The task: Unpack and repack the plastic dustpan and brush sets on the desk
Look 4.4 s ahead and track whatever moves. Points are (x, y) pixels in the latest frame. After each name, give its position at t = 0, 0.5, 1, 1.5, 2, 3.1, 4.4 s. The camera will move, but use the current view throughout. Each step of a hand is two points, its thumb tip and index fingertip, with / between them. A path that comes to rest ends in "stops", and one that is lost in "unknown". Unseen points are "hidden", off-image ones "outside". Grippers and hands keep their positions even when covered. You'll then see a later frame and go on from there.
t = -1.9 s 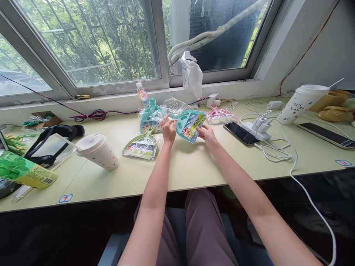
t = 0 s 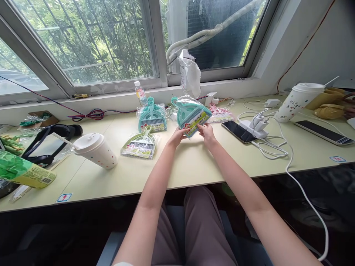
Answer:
right hand: (196, 124)/(201, 123) (206, 119)/(209, 117) (208, 120)/(210, 120) (207, 119)/(211, 120) (200, 122)/(205, 119) (203, 123)/(207, 118) (199, 122)/(206, 117)

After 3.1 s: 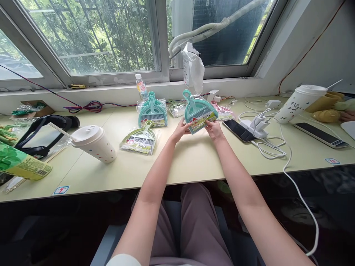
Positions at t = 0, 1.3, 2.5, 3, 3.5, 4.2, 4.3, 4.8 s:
teal dustpan and brush set in clear bag: (199, 112) (197, 110) (190, 114) (200, 108) (205, 108) (197, 108) (198, 108) (205, 100)
left hand: (193, 123)/(190, 116) (194, 121)/(191, 117) (175, 106)/(184, 107) (200, 124)/(197, 122) (202, 131)/(202, 132) (196, 116)/(193, 112) (196, 115)/(194, 113) (201, 117)/(198, 112)
right hand: (203, 120)/(208, 116) (200, 119)/(207, 114) (196, 121)/(202, 114) (203, 116)/(207, 115) (205, 118)/(209, 115) (200, 119)/(202, 115) (201, 119)/(203, 114) (206, 115)/(209, 107)

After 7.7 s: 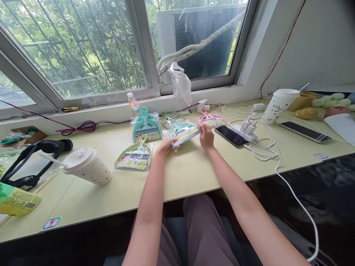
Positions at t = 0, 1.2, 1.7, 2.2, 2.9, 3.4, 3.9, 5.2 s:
teal dustpan and brush set in clear bag: (182, 132) (184, 129) (184, 132) (185, 127) (184, 125) (184, 126) (183, 126) (206, 119)
left hand: (178, 138)/(178, 135) (180, 140)/(180, 136) (179, 138)/(180, 136) (182, 138)/(174, 128) (175, 132)/(172, 130) unknown

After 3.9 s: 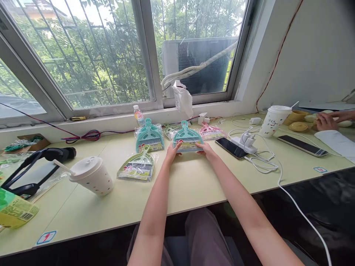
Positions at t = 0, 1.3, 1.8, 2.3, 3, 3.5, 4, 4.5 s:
teal dustpan and brush set in clear bag: (187, 138) (208, 132) hidden hidden (211, 131) stops
light green dustpan: (171, 132) (171, 132) (171, 132) (171, 132) (171, 132) (174, 134) (186, 142) (187, 136)
light green brush with gray bristles: hidden (174, 132) (174, 132) (174, 132) (174, 132) (175, 134) (185, 141) (186, 136)
clear plastic bag: hidden (174, 132) (174, 132) (174, 132) (174, 132) (174, 134) (186, 142) (186, 136)
yellow-green paper label card: hidden (176, 135) (176, 135) (176, 135) (176, 135) (179, 137) (190, 147) (193, 142)
left hand: (182, 142)/(181, 142) (181, 145)/(181, 145) (182, 150)/(183, 147) (183, 147)/(183, 146) (179, 144)/(181, 145) (168, 144)/(169, 144) unknown
right hand: (194, 143)/(196, 143) (210, 135)/(213, 134) unknown

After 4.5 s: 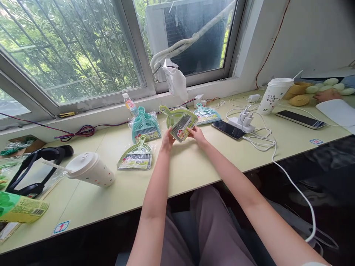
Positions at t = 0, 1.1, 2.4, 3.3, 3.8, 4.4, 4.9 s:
light green dustpan: (180, 122) (183, 127) (197, 121) (186, 126) (181, 133) (190, 133) (189, 133)
light green brush with gray bristles: (179, 122) (184, 127) (196, 121) (186, 125) (180, 132) (189, 132) (186, 132)
clear plastic bag: (180, 122) (179, 121) hidden (119, 152) stops
yellow-green paper label card: (187, 128) (191, 129) (203, 123) (194, 128) (252, 142) stops
left hand: (171, 127)/(174, 126) (159, 127)/(161, 124) unknown
right hand: (185, 127)/(188, 128) (187, 129)/(192, 126) (203, 124)/(206, 123) (193, 126)/(195, 125) (201, 120)/(194, 122) (188, 128)/(190, 127) (188, 127)/(190, 126)

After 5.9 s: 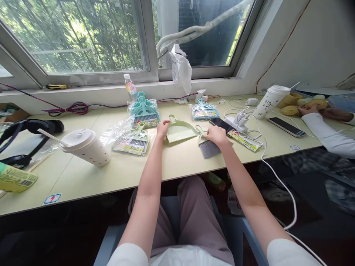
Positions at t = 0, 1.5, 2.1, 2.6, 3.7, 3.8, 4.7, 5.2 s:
light green dustpan: (180, 132) (191, 140) (193, 141) (197, 139) (198, 137) (197, 135) (199, 134) (201, 130)
light green brush with gray bristles: (206, 143) (190, 139) (192, 140) (196, 138) (198, 137) (197, 136) (199, 135) (198, 131)
left hand: (168, 124)/(171, 122) (179, 130)/(181, 122) (178, 127)/(182, 125) (178, 129)/(182, 127) (179, 129)/(184, 128) (179, 129)/(184, 128) (182, 129)/(187, 129) (197, 127)/(195, 124)
right hand: (205, 137)/(208, 136) (186, 132)/(190, 132) (185, 132)/(188, 132) (187, 132)/(190, 131) (189, 132)/(190, 129) (189, 133)/(190, 129) (190, 132)/(189, 129) (194, 123)/(196, 120)

